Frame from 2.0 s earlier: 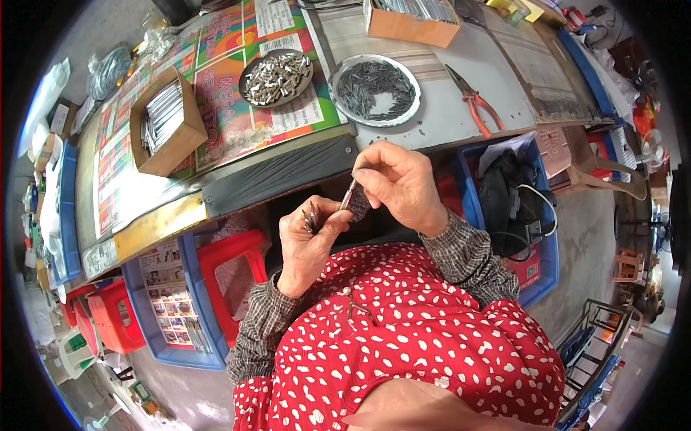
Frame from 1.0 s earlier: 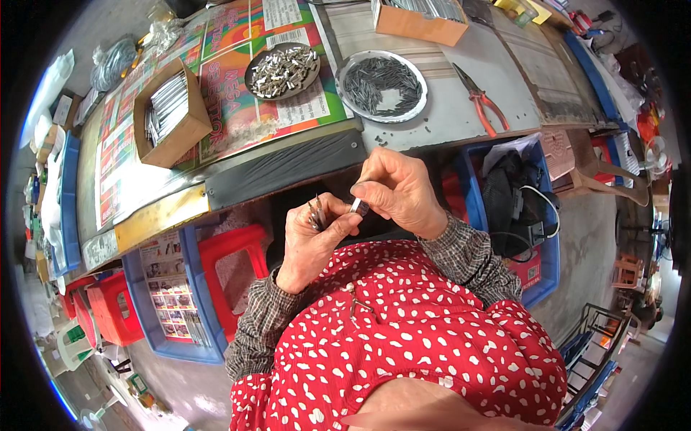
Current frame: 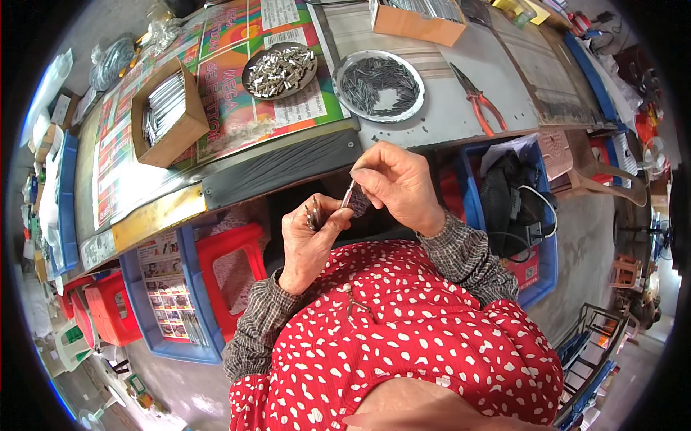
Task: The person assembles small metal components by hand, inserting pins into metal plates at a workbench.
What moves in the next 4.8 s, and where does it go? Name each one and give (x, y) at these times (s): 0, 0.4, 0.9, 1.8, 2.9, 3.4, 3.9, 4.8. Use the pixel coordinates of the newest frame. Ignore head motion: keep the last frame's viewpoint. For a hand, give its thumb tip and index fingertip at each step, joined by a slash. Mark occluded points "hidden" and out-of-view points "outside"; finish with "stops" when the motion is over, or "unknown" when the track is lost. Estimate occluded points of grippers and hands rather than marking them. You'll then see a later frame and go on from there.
bunch of slim metal strips: (327, 210) (325, 210) (335, 215) (291, 239) (191, 317) (194, 314) hidden hidden
left hand: (348, 210)/(345, 213) (346, 212)/(343, 215) (349, 218)/(360, 219) (308, 241)/(314, 238) (188, 313)/(182, 315) (190, 314)/(178, 313) (180, 312)/(171, 306) (152, 131)/(147, 128)
right hand: (355, 173)/(356, 174) (360, 167)/(359, 167) (345, 199)/(343, 194) (363, 182)/(355, 182) unknown

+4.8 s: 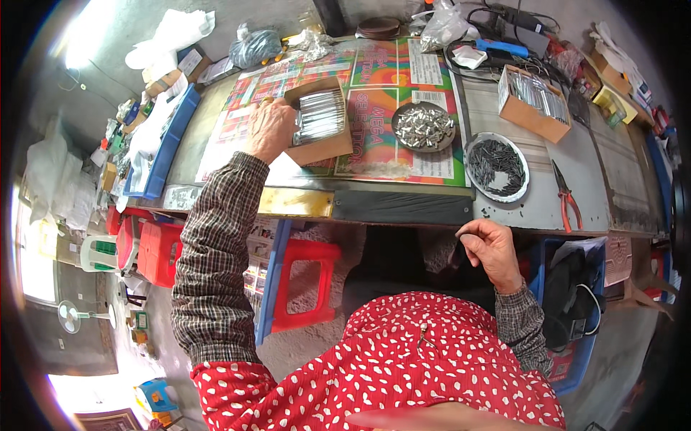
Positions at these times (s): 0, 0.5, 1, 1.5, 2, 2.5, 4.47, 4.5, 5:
left hand: (292, 129)/(288, 124) (294, 119)/(295, 123) (293, 117)/(293, 116) (292, 123)/(284, 116) (291, 121)/(289, 117) (323, 136)/(324, 124) (444, 424)/(478, 401) (442, 424)/(477, 401) (435, 425)/(477, 399)
right hand: (463, 237)/(459, 236) (461, 236)/(457, 237) (463, 231)/(460, 232) (497, 211)/(498, 206) (510, 186)/(509, 183) (505, 182)/(509, 182) (504, 215)/(503, 208) stops

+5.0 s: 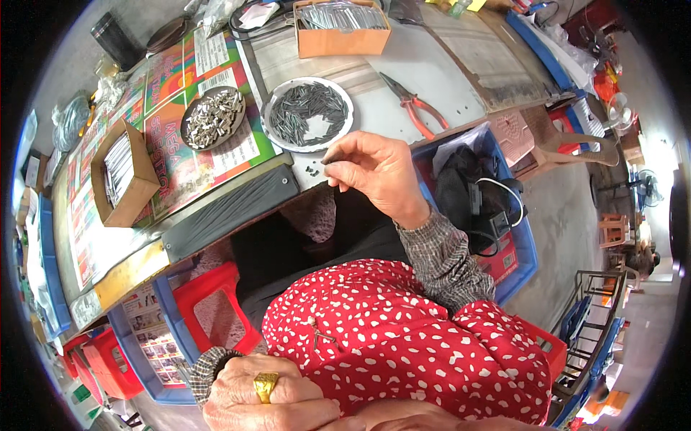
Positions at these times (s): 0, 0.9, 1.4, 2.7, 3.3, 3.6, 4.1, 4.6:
slim silver metal strip: hidden hidden (318, 240) (311, 228) (273, 221) (254, 225) (244, 223) (243, 224)
thin dark pin: (323, 164) (321, 183) (326, 208) (319, 213) (278, 206) (257, 211) (247, 210) (244, 207)
left hand: outside/(363, 426) (335, 384)/(345, 373) (309, 250)/(309, 242) (310, 239)/(307, 233) (274, 232)/(275, 225) (255, 236)/(257, 229) (244, 235)/(247, 228) (245, 234)/(248, 225)
right hand: (329, 168)/(325, 159) (328, 183)/(324, 173) (341, 209)/(334, 198) (322, 209)/(318, 203) (268, 154)/(267, 152) (242, 138)/(235, 126) (239, 138)/(236, 125) (248, 171)/(246, 162)

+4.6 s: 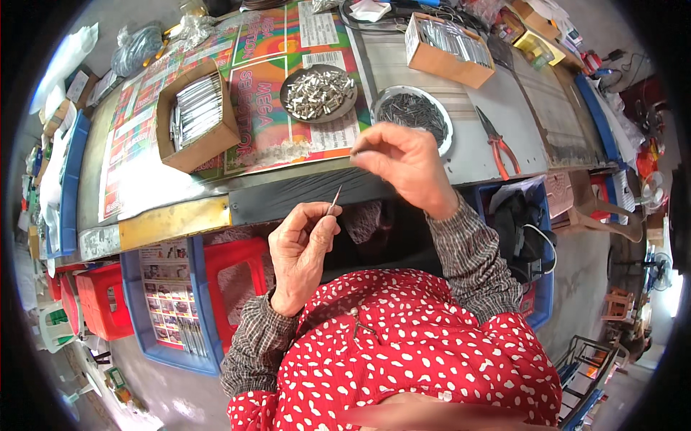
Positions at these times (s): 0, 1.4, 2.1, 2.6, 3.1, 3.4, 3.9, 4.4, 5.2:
slim silver metal strip: (331, 208) (382, 222) (386, 222) (387, 222) (389, 221) (380, 211) (390, 218) (384, 221) (375, 226)
small silver metal sleeve: (353, 156) (387, 220) hidden hidden hidden hidden hidden hidden hidden
left hand: (332, 218)/(335, 210) (380, 229)/(378, 223) (383, 229)/(382, 229) (386, 230)/(386, 230) (388, 232)/(385, 233) (384, 218)/(381, 214) (389, 220)/(381, 218) (394, 230)/(387, 231) (387, 234)/(377, 232)
right hand: (357, 158)/(355, 149) (390, 216)/(392, 209) (390, 214)/(401, 213) (389, 219)/(402, 220) (399, 219)/(402, 218) (391, 201)/(402, 208) (396, 208)/(403, 209) (395, 223)/(407, 222) (384, 224)/(395, 223)

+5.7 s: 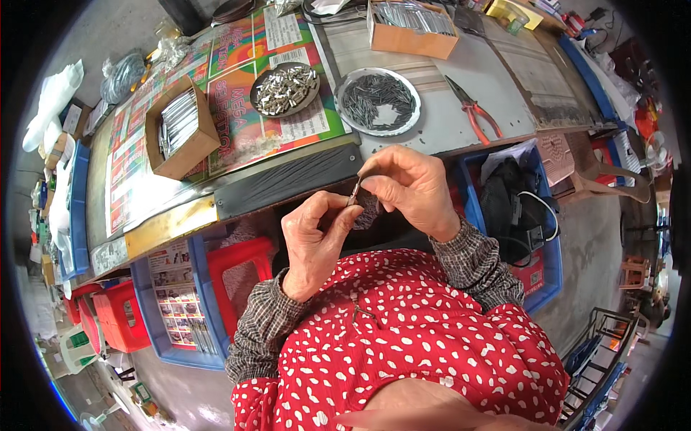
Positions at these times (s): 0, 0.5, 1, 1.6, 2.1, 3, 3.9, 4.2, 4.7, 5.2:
slim silver metal strip: (353, 197) (352, 198) (316, 189) hidden hidden hidden hidden (274, 261) (288, 314) (311, 377)
slim silver metal strip: hidden hidden hidden hidden hidden hidden (259, 150) (310, 240) (322, 282) (338, 332)
small silver metal sleeve: (357, 183) (356, 189) (319, 185) hidden hidden hidden hidden hidden hidden hidden
thin dark pin: hidden hidden hidden hidden hidden hidden hidden (403, 105) (402, 125) (395, 140)
left hand: (356, 209)/(348, 209) (355, 210)/(347, 209) (319, 203)/(309, 192) (175, 132)/(170, 127) (188, 125)/(184, 117) (179, 129)/(181, 118) (269, 166)/(264, 162) (326, 242)/(317, 224) (364, 369)/(377, 355) (365, 388)/(380, 373)
right hand: (365, 182)/(364, 177) (359, 182)/(360, 180) (381, 168)/(382, 166) (365, 167)/(367, 167) (356, 166)/(358, 166) (407, 115)/(408, 110) (402, 108)/(404, 106) (407, 111)/(410, 105) (405, 134)/(404, 115) (400, 149)/(396, 133)

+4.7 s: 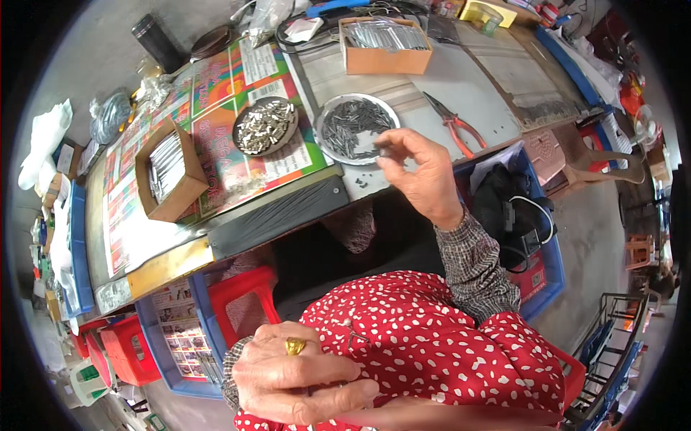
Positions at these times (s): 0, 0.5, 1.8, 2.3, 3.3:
slim silver metal strip: (284, 357) (311, 413) hidden hidden hidden
slim silver metal strip: (313, 325) (332, 370) (326, 377) (327, 377) (334, 379)
thin dark pin: (379, 152) (373, 169) (367, 174) (367, 176) (367, 183)
left hand: (362, 401)/(369, 390) (364, 417)/(373, 406) (368, 415)/(380, 410) (364, 419)/(374, 409) (362, 416)/(377, 408)
right hand: (383, 161)/(380, 141) (380, 177)/(374, 162) (371, 180)/(366, 168) (371, 182)/(367, 172) (373, 189)/(369, 178)

